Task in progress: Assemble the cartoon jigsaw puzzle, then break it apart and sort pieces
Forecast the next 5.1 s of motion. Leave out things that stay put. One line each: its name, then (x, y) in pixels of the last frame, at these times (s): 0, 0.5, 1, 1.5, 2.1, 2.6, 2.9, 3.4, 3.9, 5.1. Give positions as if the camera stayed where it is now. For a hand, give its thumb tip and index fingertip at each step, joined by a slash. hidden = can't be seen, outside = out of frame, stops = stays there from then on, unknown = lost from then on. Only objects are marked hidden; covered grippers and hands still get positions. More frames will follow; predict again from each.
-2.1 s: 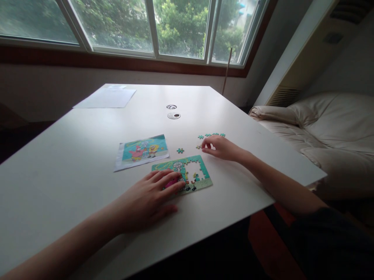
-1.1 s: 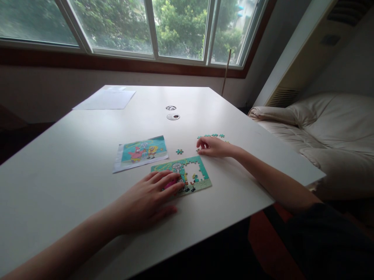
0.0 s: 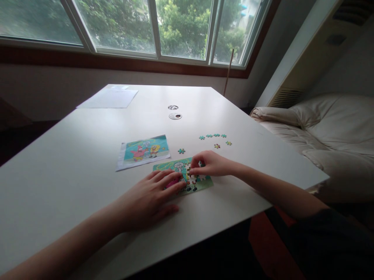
yellow patterned puzzle piece: (217, 146) (217, 146) (217, 146) (217, 146) (217, 146) (217, 146) (216, 147) (215, 147) (212, 145) (183, 169)
left hand: (176, 206)/(188, 186) (176, 206)/(188, 186) (176, 206)/(188, 185) (177, 206)/(188, 186) (176, 207)/(189, 185) (175, 207)/(188, 185) (175, 207)/(188, 185) (176, 206)/(188, 185) (176, 206)/(189, 185) (177, 176)/(179, 177)
right hand: (191, 174)/(193, 173) (190, 174)/(188, 168) (191, 174)/(189, 170) (192, 173)/(188, 170) (208, 147)/(208, 146) (219, 148)/(216, 146) (219, 150)/(217, 148) (219, 150)/(216, 147) (214, 146)/(210, 145) (188, 172)/(189, 170)

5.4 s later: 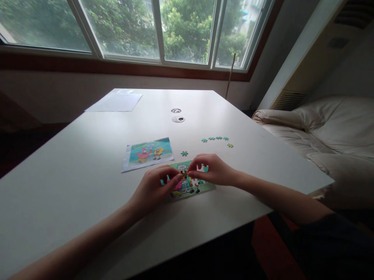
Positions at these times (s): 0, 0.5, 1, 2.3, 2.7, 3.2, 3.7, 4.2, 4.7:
yellow patterned puzzle piece: (185, 173) (185, 173) (195, 179) stops
yellow and teal puzzle piece: (230, 145) (230, 145) (230, 145) (230, 145) (230, 145) (230, 145) (230, 145) (231, 146) (213, 151)
left hand: (183, 177)/(181, 182) (183, 177)/(183, 182) (180, 181)/(182, 180) (184, 196)/(196, 184) (185, 196)/(197, 184) (184, 197)/(196, 184) stops
right hand: (189, 175)/(190, 175) (191, 176)/(190, 174) (197, 179)/(198, 180) (200, 180)/(200, 179) (198, 181)/(200, 177) (200, 173)/(203, 170) (232, 143)/(234, 142) (230, 149)/(230, 145) (214, 152)/(211, 151)

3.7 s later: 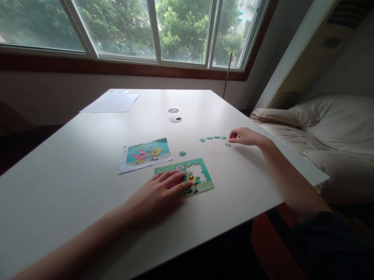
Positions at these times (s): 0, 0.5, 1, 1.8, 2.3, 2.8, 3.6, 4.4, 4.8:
yellow and teal puzzle piece: (228, 145) (228, 145) (210, 150) (197, 169) (193, 174) (194, 174) (194, 175) hidden hidden
teal puzzle piece: (182, 154) (182, 154) (182, 154) (182, 154) (182, 154) (182, 154) (182, 154) (187, 157) (203, 166)
right hand: (229, 142)/(231, 141) (228, 148)/(228, 144) (212, 152)/(209, 151) (197, 171)/(197, 167) (195, 173)/(195, 172) (196, 175)/(195, 173) (194, 157)/(194, 156) (190, 160)/(190, 156) (206, 167)/(202, 165)

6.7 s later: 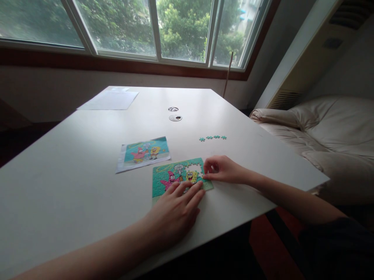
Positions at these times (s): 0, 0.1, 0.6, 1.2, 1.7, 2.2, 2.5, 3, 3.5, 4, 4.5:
teal puzzle piece: (217, 137) (217, 137) (217, 137) (217, 137) (209, 141) (200, 169) (199, 170) (200, 172) (201, 172) hidden hidden
right hand: (205, 179)/(207, 175) (205, 179)/(207, 175) (208, 170)/(207, 169) (218, 139)/(215, 136) (210, 144)/(208, 141) (201, 171)/(201, 168) (201, 171)/(201, 169) (200, 173)/(202, 169) (203, 177)/(203, 168) (226, 138)/(225, 137) (223, 144)/(224, 140)

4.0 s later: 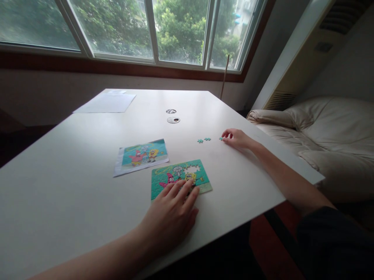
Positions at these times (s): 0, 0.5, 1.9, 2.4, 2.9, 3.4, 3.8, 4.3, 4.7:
teal puzzle piece: (221, 139) (220, 142) (189, 168) (189, 170) (191, 170) (191, 171) (190, 170) hidden hidden
teal puzzle piece: (207, 139) (207, 139) (207, 139) (207, 139) (207, 139) (207, 139) (207, 140) (208, 143) (209, 147)
left hand: (193, 207)/(199, 191) (194, 209)/(201, 191) (195, 210)/(203, 193) (196, 210)/(203, 193) (195, 210)/(203, 193) (196, 209)/(203, 193) (197, 209)/(201, 189) (200, 207)/(202, 189) (201, 207)/(203, 190)
right hand: (223, 140)/(223, 138) (221, 145)/(221, 142) (191, 169)/(188, 168) (191, 170)/(190, 170) (191, 171)/(190, 167) (193, 171)/(191, 168) (207, 141)/(205, 140) (209, 145)/(211, 143) (208, 148)/(209, 146)

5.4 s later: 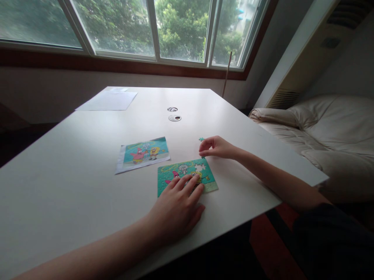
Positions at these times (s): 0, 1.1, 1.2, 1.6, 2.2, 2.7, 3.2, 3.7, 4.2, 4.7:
teal puzzle piece: (202, 156) (196, 166) (196, 166) (197, 167) hidden hidden hidden hidden hidden hidden
teal puzzle piece: (201, 139) (201, 139) (201, 139) (201, 139) (206, 150) (207, 152) (200, 165) (199, 168) stops
left hand: (202, 206)/(205, 188) (202, 205)/(205, 189) (203, 206)/(205, 189) (202, 205)/(205, 188) (200, 204)/(203, 186) (201, 204)/(205, 184) (200, 204)/(205, 183) (201, 203)/(204, 183) (200, 203)/(204, 184) (180, 192)/(186, 180)
right hand: (201, 156)/(201, 153) (196, 167)/(197, 164) (195, 168)/(196, 163) (199, 150)/(200, 147) (208, 147)/(206, 147) (208, 156)/(208, 150) (202, 168)/(201, 165) (200, 169)/(199, 167) (200, 168)/(199, 161) (205, 167)/(202, 159)

